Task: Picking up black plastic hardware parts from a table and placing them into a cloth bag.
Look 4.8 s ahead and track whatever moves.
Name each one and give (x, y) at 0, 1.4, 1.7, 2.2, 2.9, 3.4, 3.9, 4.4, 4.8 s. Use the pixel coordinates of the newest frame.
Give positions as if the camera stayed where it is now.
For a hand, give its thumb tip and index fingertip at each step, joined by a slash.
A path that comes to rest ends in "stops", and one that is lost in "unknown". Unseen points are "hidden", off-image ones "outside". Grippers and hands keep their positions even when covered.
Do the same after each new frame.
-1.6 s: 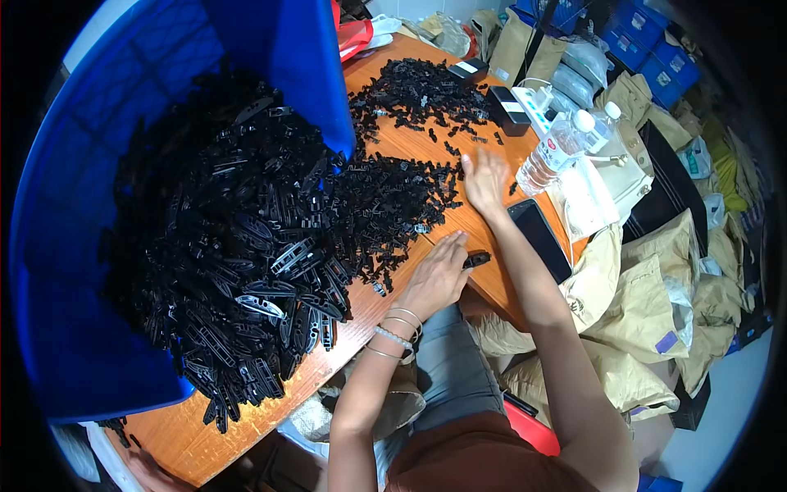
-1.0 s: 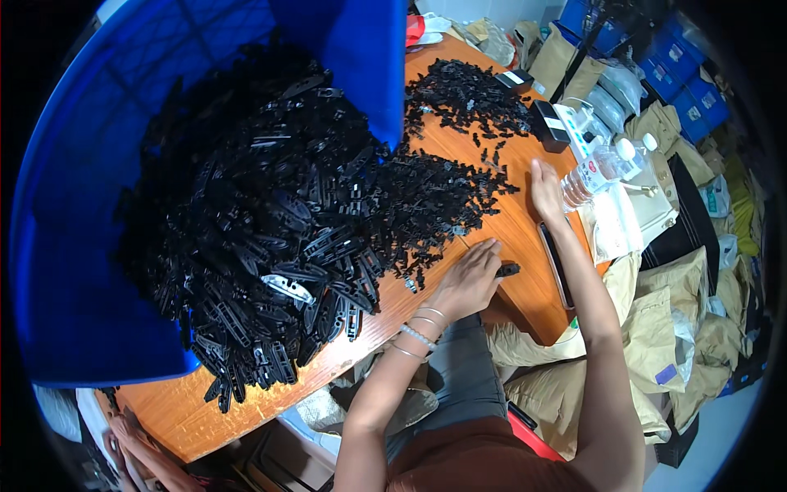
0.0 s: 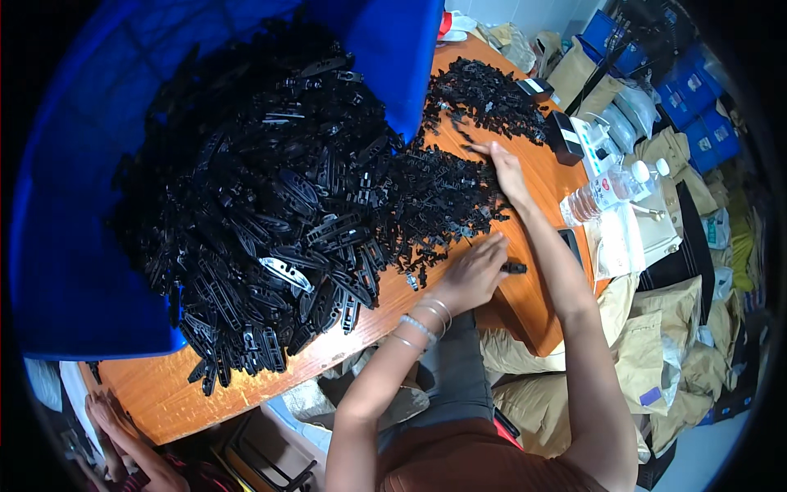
black oval plastic housing: (513, 267) (446, 306) (398, 336) (371, 373) (350, 379) (338, 385) hidden hidden hidden
small black plastic clip: hidden (501, 228) (434, 315) (383, 367) hidden hidden hidden hidden hidden
left hand: (503, 274)/(504, 244) (441, 319)/(438, 303) (392, 350)/(385, 334) (379, 381)/(369, 361) (356, 386)/(348, 377) (342, 386)/(331, 384) (365, 427)/(357, 409) (377, 434)/(366, 413) (364, 364)/(362, 357)
right hand: (495, 142)/(475, 145) (504, 232)/(501, 224) (450, 311)/(439, 301) (400, 362)/(389, 357) (374, 374)/(362, 360) (353, 382)/(345, 370) (418, 372)/(413, 357) (469, 366)/(467, 361) (417, 324)/(412, 316)

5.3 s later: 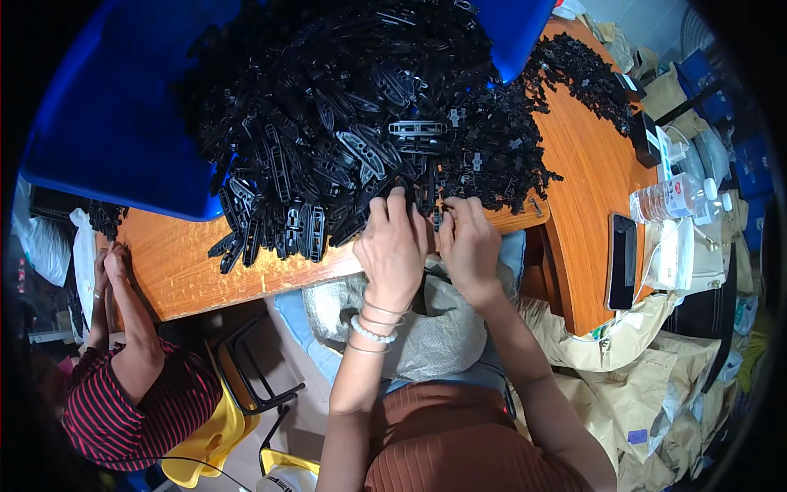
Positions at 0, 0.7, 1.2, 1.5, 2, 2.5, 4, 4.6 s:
black oval plastic housing: (406, 200) (394, 276) (410, 286) (406, 299) (407, 297) hidden hidden hidden
black oval plastic housing: hidden (349, 228) (349, 228) (349, 228) (349, 228) (344, 230) (398, 291) (400, 292)
small black plastic clip: (438, 218) (443, 251) (422, 283) (417, 297) hidden hidden hidden hidden
left hand: (416, 208)/(401, 191) (400, 287)/(390, 265) (416, 297)/(407, 264) (412, 307)/(401, 282) (410, 306)/(403, 296) (358, 252)/(352, 237) (405, 296)/(390, 275) (405, 299)/(398, 287)
right hand: (448, 213)/(448, 202) (453, 248)/(443, 232) (435, 281)/(429, 272) (433, 294)/(426, 284) (428, 305)/(424, 285) (445, 214)/(448, 207) (424, 286)/(418, 275) (425, 295)/(421, 280)

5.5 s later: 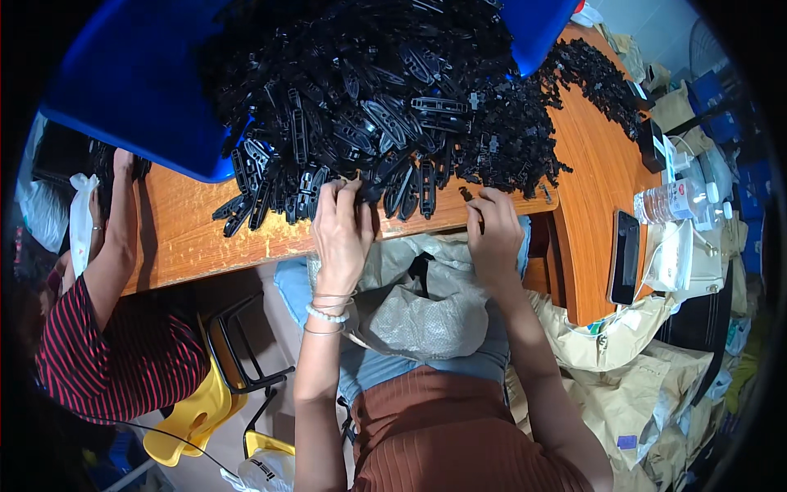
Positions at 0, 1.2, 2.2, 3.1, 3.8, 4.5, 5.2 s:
black oval plastic housing: (366, 188) (415, 273) hidden hidden hidden hidden hidden
black oval plastic housing: (427, 188) (427, 188) (427, 199) (428, 254) hidden hidden hidden
black oval plastic housing: hidden hidden hidden (412, 194) (416, 185) (407, 217) (426, 258)
small black plastic clip: hidden hidden (452, 196) (448, 254) hidden hidden hidden
small black plastic clip: hidden hidden hidden hidden hidden (439, 219) (433, 250)
left hand: (364, 205)/(356, 184) (418, 288)/(419, 274) (429, 222)/(415, 211) (436, 261)/(437, 244) (418, 210)/(408, 197) (404, 226)/(405, 213) (423, 258)/(413, 236)
right hand: (475, 206)/(477, 202) (433, 285)/(428, 266) (462, 210)/(466, 204) (462, 254)/(453, 244) (457, 203)/(468, 196) (458, 216)/(458, 204) (439, 246)/(434, 235)

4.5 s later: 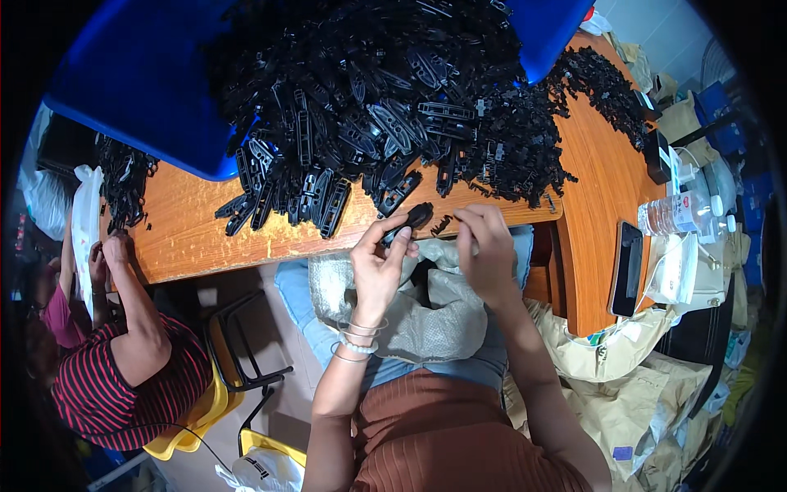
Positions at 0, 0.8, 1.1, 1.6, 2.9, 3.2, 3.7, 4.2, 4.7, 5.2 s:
black oval plastic housing: (409, 223) (427, 265) (421, 265) (430, 278) hidden hidden hidden hidden hidden hidden
black oval plastic housing: (446, 173) (446, 173) (446, 173) (446, 173) (422, 254) (412, 255) (420, 264) (413, 275) hidden hidden
black oval plastic housing: (398, 193) (398, 193) (398, 193) (398, 193) (398, 193) (398, 193) (398, 193) (398, 193) (404, 202) (405, 235)
small black plastic clip: (441, 225) (434, 257) (434, 264) hidden hidden hidden hidden hidden hidden hidden
small black plastic clip: hidden hidden hidden hidden (449, 181) (449, 181) (449, 181) (449, 181) (449, 190) (433, 227)
left hand: (407, 231)/(407, 219) (424, 264)/(415, 242) (424, 274)/(414, 255) (423, 287)/(422, 270) (431, 259)/(417, 220) (428, 264)/(422, 243) (429, 272)/(428, 251) (413, 280)/(417, 263) (396, 220)/(384, 206) (401, 250)/(392, 232)
right hand: (460, 223)/(461, 211) (441, 253)/(436, 242) (456, 262)/(454, 257) (447, 289)/(444, 273) (446, 253)/(439, 241) (449, 258)/(439, 248) (452, 262)/(450, 254) (437, 283)/(434, 267) (450, 190)/(453, 182) (448, 229)/(439, 216)

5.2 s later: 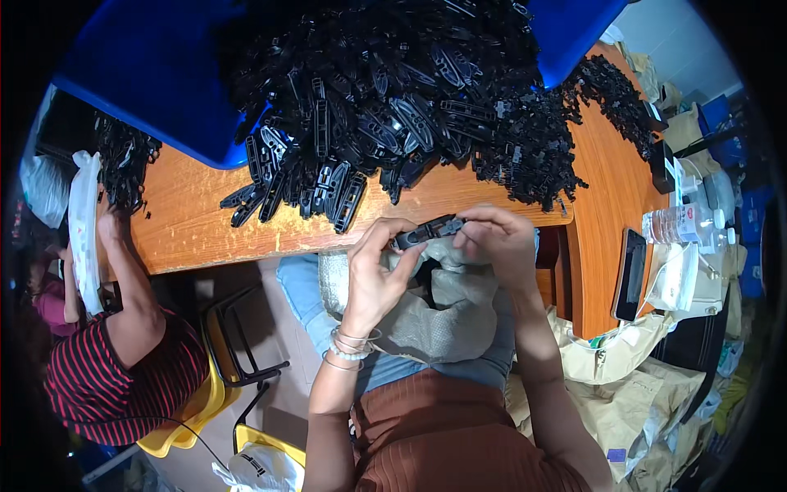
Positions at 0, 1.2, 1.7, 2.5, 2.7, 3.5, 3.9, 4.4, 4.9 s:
black oval plastic housing: (425, 232) (430, 288) hidden hidden hidden hidden hidden hidden hidden
black oval plastic housing: hidden hidden hidden (407, 219) (409, 220) (456, 237) (436, 259) (427, 263) hidden
small black plastic clip: hidden hidden hidden (445, 215) (449, 217) (469, 230) hidden hidden hidden
left hand: (417, 247)/(409, 229) (421, 269)/(423, 265) (420, 147)/(426, 105) (393, 236)/(385, 218) (396, 239)/(387, 219) (457, 259)/(442, 225) (440, 271)/(431, 252) (435, 278)/(429, 257) (456, 219)/(454, 200)
right hand: (465, 228)/(456, 214) (455, 277)/(449, 270) (495, 179)/(493, 169) (457, 218)/(451, 205) (463, 221)/(457, 208) (480, 223)/(473, 220) (465, 250)/(458, 245) (457, 269)/(457, 253) (478, 215)/(478, 202)

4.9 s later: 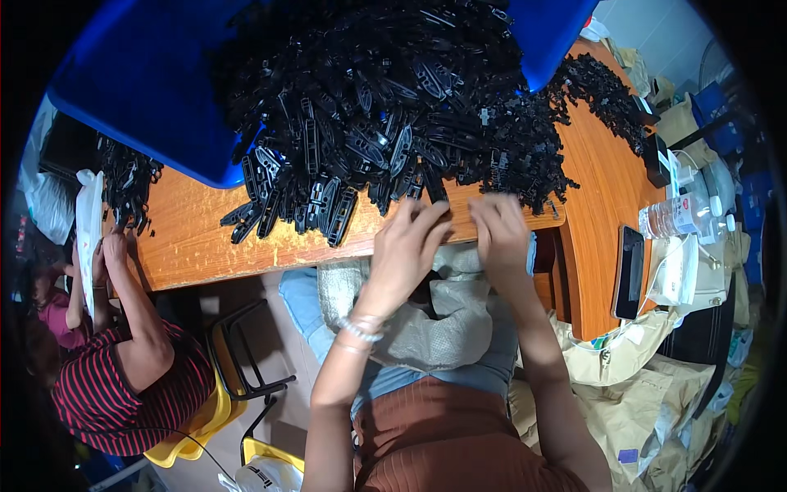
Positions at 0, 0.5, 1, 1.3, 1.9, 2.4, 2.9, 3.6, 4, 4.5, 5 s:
black oval plastic housing: (434, 184) (440, 210) (433, 249) (431, 254) (430, 322) hidden hidden hidden hidden hidden hidden
black oval plastic housing: hidden hidden hidden hidden hidden hidden (409, 231) (425, 248) (425, 263) (428, 270) hidden
small black plastic clip: hidden (460, 194) (454, 247) (445, 252) hidden hidden hidden hidden hidden hidden hidden
small black plastic clip: hidden hidden hidden hidden hidden hidden (456, 197) (444, 235) (436, 260) hidden hidden
left hand: (446, 227)/(444, 209) (442, 231)/(419, 193) (443, 262)/(436, 242) (444, 264)/(438, 247) (430, 251)/(432, 237) (427, 181)/(431, 159) (414, 241)/(406, 222) (429, 261)/(426, 239) (438, 276)/(433, 247) (432, 280)/(433, 266) (421, 206)/(407, 203)
right hand: (469, 222)/(469, 210) (466, 202)/(469, 198) (464, 245)/(462, 233) (461, 252)/(461, 242) (462, 253)/(457, 234) (471, 206)/(470, 195) (458, 201)/(462, 191) (459, 241)/(455, 226) (453, 263)/(447, 252) (448, 279)/(444, 259) (476, 194)/(480, 185)

